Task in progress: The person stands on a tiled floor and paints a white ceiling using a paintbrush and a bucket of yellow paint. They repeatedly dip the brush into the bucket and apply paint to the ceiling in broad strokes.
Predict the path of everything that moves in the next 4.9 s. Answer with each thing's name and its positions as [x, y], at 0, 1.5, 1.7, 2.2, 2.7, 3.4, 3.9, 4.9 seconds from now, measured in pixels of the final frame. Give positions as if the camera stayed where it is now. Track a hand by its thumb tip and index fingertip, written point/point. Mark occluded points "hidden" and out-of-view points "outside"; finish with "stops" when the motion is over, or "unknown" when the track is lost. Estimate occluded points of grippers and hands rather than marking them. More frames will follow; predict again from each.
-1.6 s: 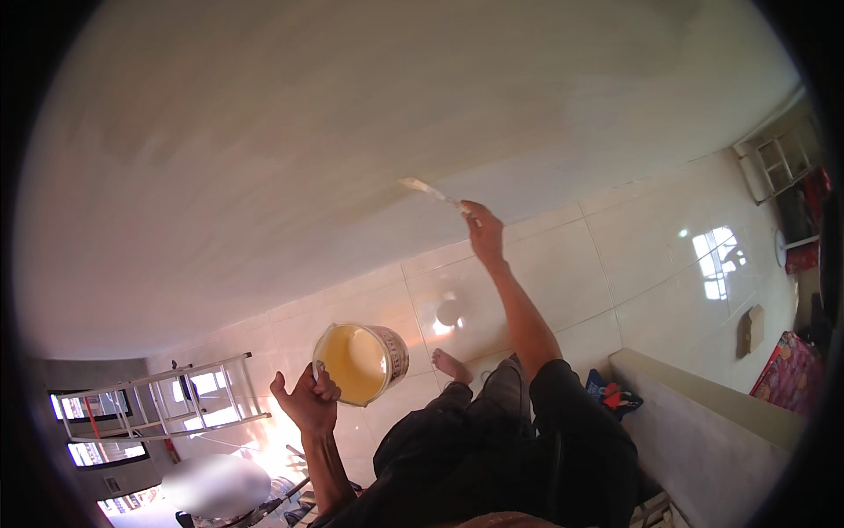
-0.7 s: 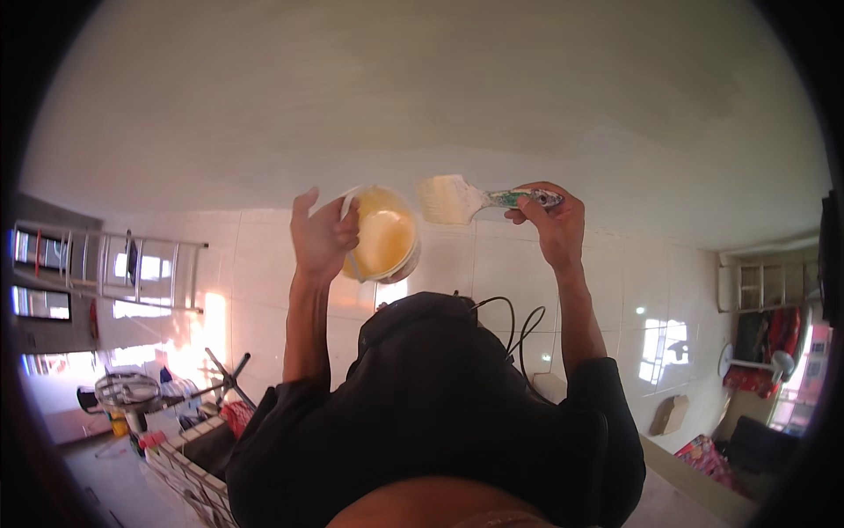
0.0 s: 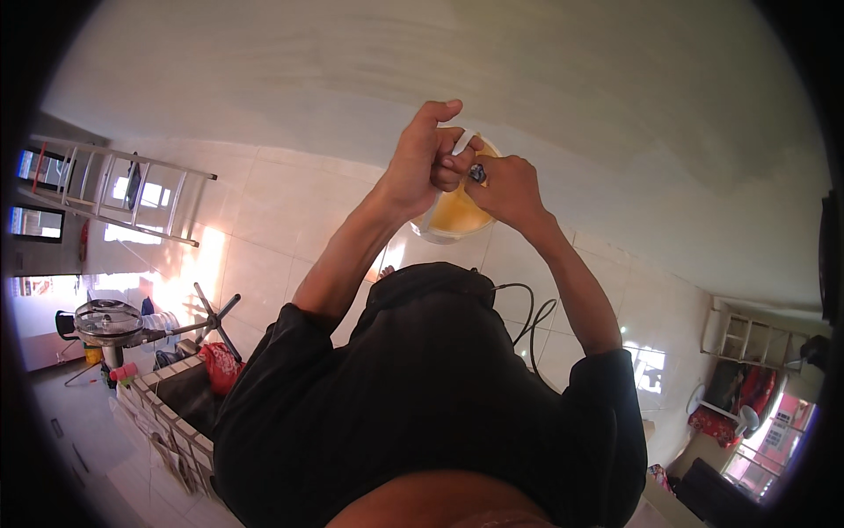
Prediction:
white bucket of yellow paint: [455, 205] [446, 217] [459, 212] [468, 201] [472, 208] [496, 210] [512, 214] [497, 185]
paintbrush with green handle: [476, 173] [469, 205] [481, 178] [477, 200] [492, 172] [492, 187] [504, 212] [676, 220]
left hand: [447, 101]/[480, 149] [449, 116]/[477, 161] [442, 112]/[481, 157] [447, 109]/[482, 157] [441, 127]/[474, 171] [448, 123]/[485, 173] [482, 122]/[517, 175] [417, 95]/[468, 134]
right hand: [474, 179]/[481, 179] [488, 202]/[486, 199] [492, 194]/[494, 180] [496, 201]/[492, 197] [511, 193]/[511, 179] [510, 198]/[508, 188] [526, 216]/[521, 209] [671, 241]/[674, 237]

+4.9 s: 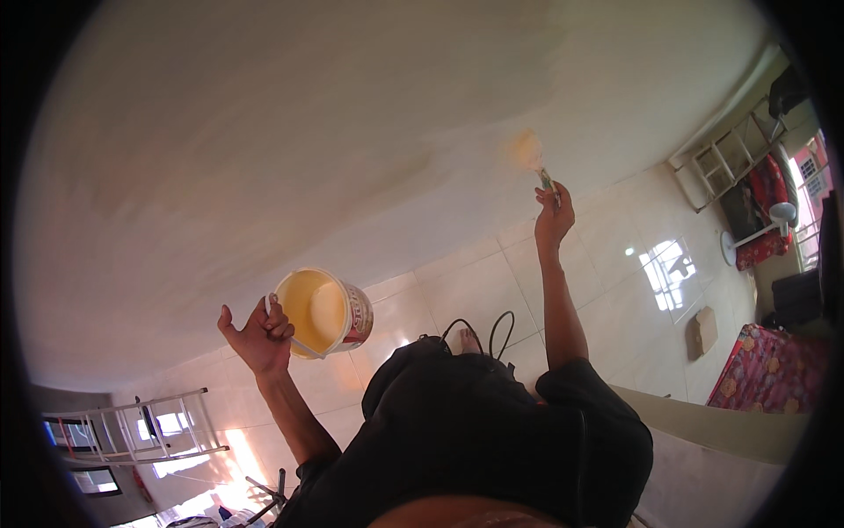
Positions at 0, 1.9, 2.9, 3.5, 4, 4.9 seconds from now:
white bucket of yellow paint: [323, 313] [329, 334] [328, 330] [321, 329] [331, 337] [325, 336]
paintbrush with green handle: [538, 166] [412, 195] [374, 217] [350, 295] [355, 300] [342, 289]
left hand: [222, 305]/[272, 299] [228, 323]/[279, 321] [232, 321]/[280, 320] [249, 305]/[307, 296] [258, 297]/[322, 290] [238, 295]/[307, 296]
right hand: [549, 190]/[550, 182] [430, 219]/[433, 206] [397, 237]/[398, 224] [363, 283]/[363, 274] [358, 304]/[363, 298] [365, 304]/[356, 290]

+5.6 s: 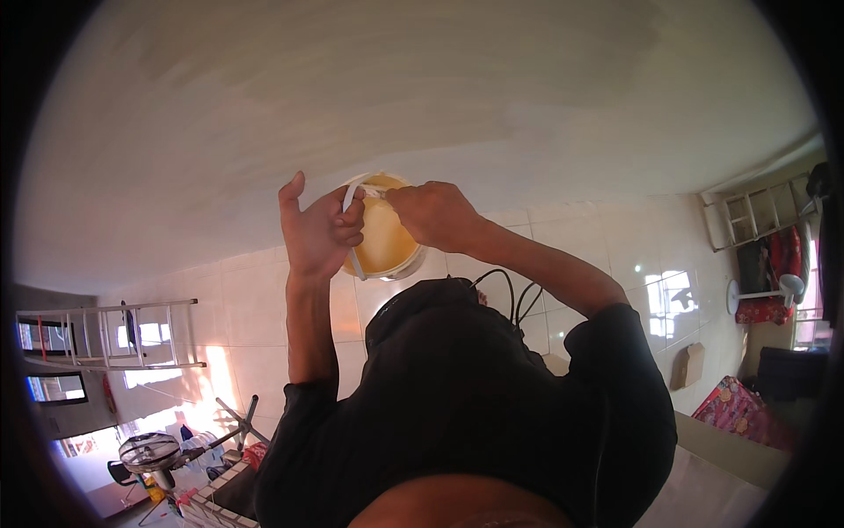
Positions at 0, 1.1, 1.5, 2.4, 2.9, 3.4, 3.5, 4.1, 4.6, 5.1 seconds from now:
white bucket of yellow paint: [384, 231] [377, 228] [380, 230] [381, 226] [390, 222] [378, 233] [374, 238] [381, 238] [380, 236] [366, 238]
paintbrush with green handle: [378, 193] [389, 192] [387, 237] [396, 221] [409, 192] [568, 153] [586, 149] [470, 148] [600, 142] [452, 155]
left hand: [293, 173]/[359, 196] [301, 174]/[366, 196] [302, 168]/[365, 190] [300, 163]/[363, 185] [298, 168]/[360, 189] [266, 204]/[329, 211] [258, 212]/[323, 215] [260, 215]/[325, 220] [259, 211]/[324, 217] [255, 212]/[317, 220]
right hand: [404, 212]/[400, 203] [407, 213]/[417, 212] [404, 227]/[403, 222] [414, 219]/[416, 209] [437, 200]/[434, 187] [583, 175]/[583, 168] [591, 169]/[594, 164] [492, 167]/[496, 157] [593, 156]/[598, 153] [467, 178]/[472, 167]

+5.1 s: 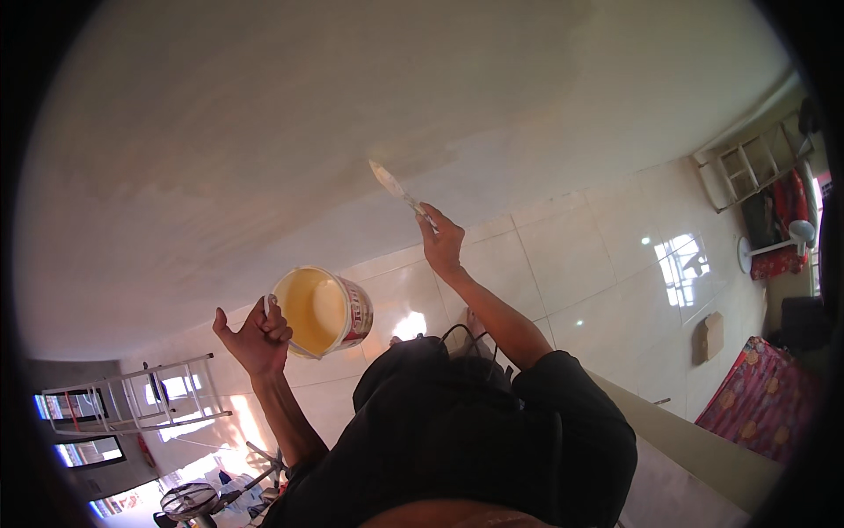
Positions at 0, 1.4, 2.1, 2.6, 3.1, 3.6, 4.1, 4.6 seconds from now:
white bucket of yellow paint: [320, 312] [315, 309] [316, 309] [316, 312] [316, 310] [315, 313] [315, 309] [291, 343]
paintbrush with green handle: [402, 194] [511, 150] [434, 188] [544, 154] [437, 192] [534, 158] [443, 187] [369, 247]
left hand: [214, 310]/[270, 304] [207, 310]/[260, 304] [212, 309]/[265, 305] [211, 315]/[262, 309] [211, 311]/[263, 308] [210, 317]/[262, 311] [223, 316]/[269, 310] [238, 357]/[268, 342]
right hand: [422, 216]/[427, 202] [530, 172]/[534, 165] [447, 211]/[453, 200] [547, 175]/[551, 171] [448, 213]/[454, 204] [546, 179]/[550, 173] [441, 211]/[450, 202] [400, 250]/[396, 247]

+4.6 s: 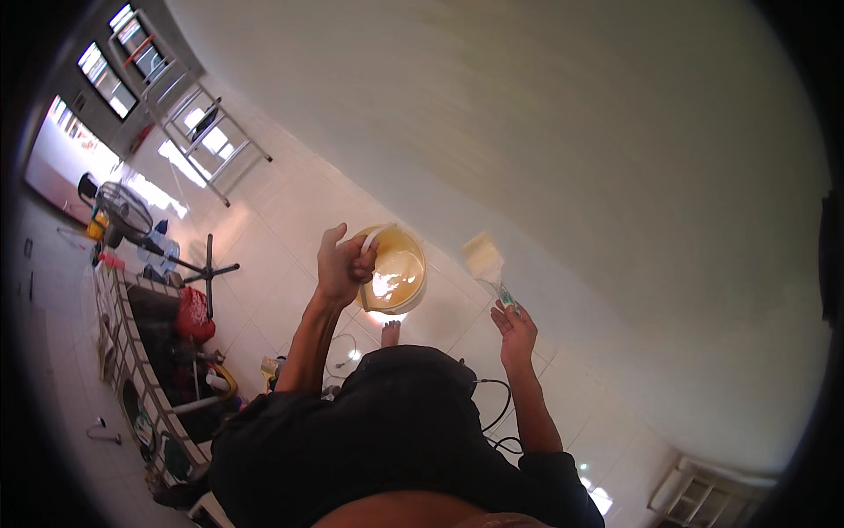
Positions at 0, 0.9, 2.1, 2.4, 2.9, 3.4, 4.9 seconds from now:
white bucket of yellow paint: [390, 271] [246, 263] [222, 173] [218, 161] [218, 179] [238, 184] [285, 186]
paintbrush with green handle: [494, 277] [341, 202] [289, 152] [286, 156] [251, 171] [253, 196] [310, 185]
left hand: [341, 223]/[375, 245] [212, 245]/[239, 250] [219, 155]/[222, 165] [223, 142]/[223, 154] [217, 150]/[216, 162] [235, 166]/[235, 176] [289, 169]/[291, 178]
right hand: [510, 307]/[506, 299] [366, 219]/[362, 216] [287, 174]/[294, 169] [278, 178]/[286, 176] [246, 188]/[252, 187] [247, 211]/[252, 210] [314, 191]/[315, 192]

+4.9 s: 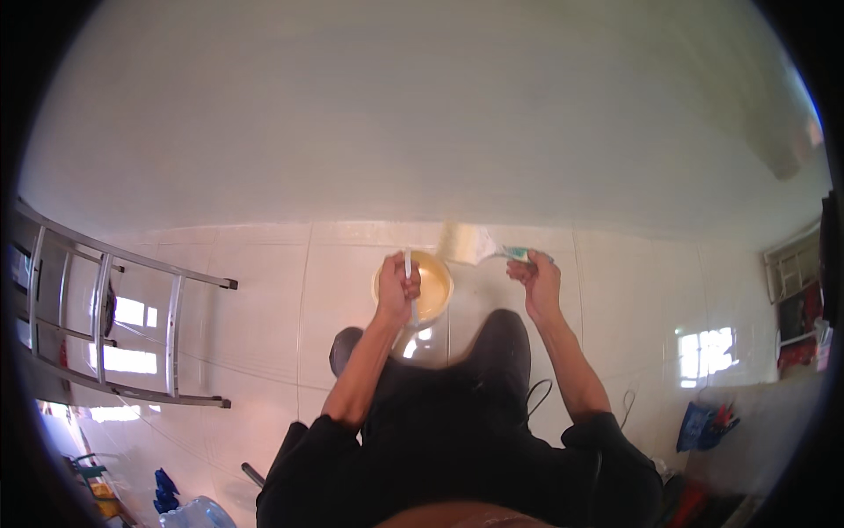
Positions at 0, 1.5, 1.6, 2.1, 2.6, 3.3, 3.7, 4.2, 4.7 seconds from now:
paintbrush with green handle: [489, 248] [479, 266] [474, 267] [463, 275] [429, 277] [425, 278] [426, 273] [424, 268] [417, 289]
left hand: [395, 252]/[413, 266] [408, 259]/[415, 264] [410, 260]/[417, 265] [397, 261]/[407, 264] [378, 278]/[388, 279] [377, 282]/[388, 284] [376, 281]/[379, 283] stops
right hand: [532, 249]/[519, 252] [508, 269]/[498, 268] [503, 268]/[493, 267] [482, 271]/[478, 270] [433, 274]/[437, 270] [427, 281]/[435, 280] [432, 272]/[434, 269] [433, 279]/[436, 274] [431, 280]/[429, 281]

